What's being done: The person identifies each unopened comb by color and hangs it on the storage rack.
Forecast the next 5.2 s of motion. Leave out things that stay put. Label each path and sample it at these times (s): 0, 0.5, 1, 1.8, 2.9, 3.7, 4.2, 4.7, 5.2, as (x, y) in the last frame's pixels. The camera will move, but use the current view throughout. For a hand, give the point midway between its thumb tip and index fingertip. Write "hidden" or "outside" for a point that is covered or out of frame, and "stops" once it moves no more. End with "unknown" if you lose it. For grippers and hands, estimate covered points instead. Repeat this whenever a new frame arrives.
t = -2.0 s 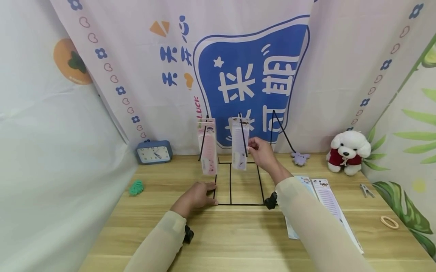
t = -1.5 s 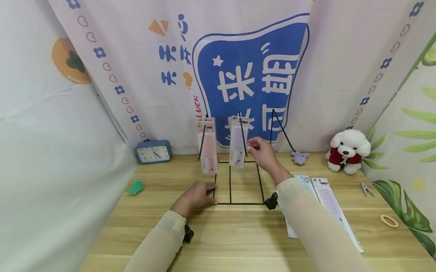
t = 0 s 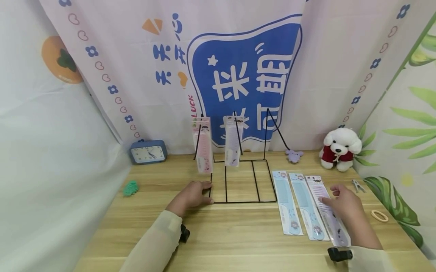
packaged purple comb: (326, 208) (328, 207) (331, 204) (335, 169) (246, 185) (244, 186) (241, 167) (239, 154) (236, 150)
right hand: (320, 193) (323, 207) (331, 195) (333, 173) (248, 188) (246, 186) (243, 165) (240, 152) (237, 149)

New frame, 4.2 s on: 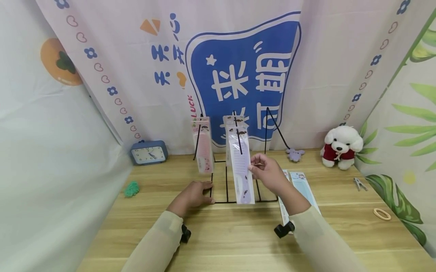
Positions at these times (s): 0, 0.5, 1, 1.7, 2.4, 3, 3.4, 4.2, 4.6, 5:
packaged purple comb: (241, 166) (239, 153) (236, 149) stops
packaged blue comb: (309, 197) (309, 197) (309, 197) (309, 197) (309, 197) (309, 197) (309, 197) (315, 200) (323, 182) (313, 166)
right hand: (243, 165) (240, 152) (237, 148) (238, 147) (239, 147) (278, 170) (303, 190) (311, 197) (320, 179) (311, 175)

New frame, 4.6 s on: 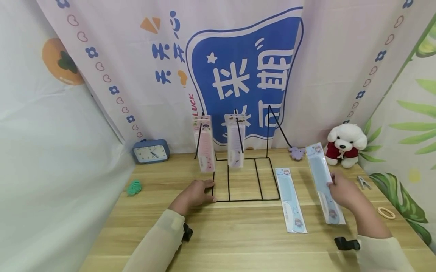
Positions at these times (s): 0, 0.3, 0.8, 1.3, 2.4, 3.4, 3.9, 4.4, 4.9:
packaged blue comb: (324, 184) (314, 170) (295, 178) (290, 177) (273, 143) (270, 135) stops
right hand: (323, 177) (313, 174) (292, 184) (289, 183) (273, 147) (270, 141) (270, 142) (272, 141) (278, 176)

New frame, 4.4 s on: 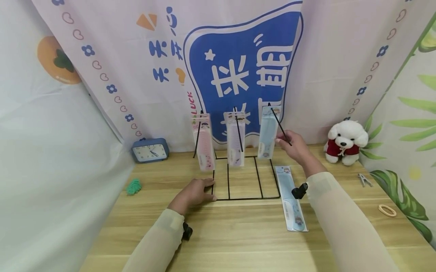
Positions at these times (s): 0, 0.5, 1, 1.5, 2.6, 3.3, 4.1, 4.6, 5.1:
packaged blue comb: (291, 199) (291, 199) (291, 197) (299, 196) (313, 167) (299, 173) (288, 175) (280, 160) (274, 146)
right hand: (272, 139) (278, 175) (288, 198) (297, 199) (314, 177) (296, 185) (288, 187) (282, 171) (276, 156)

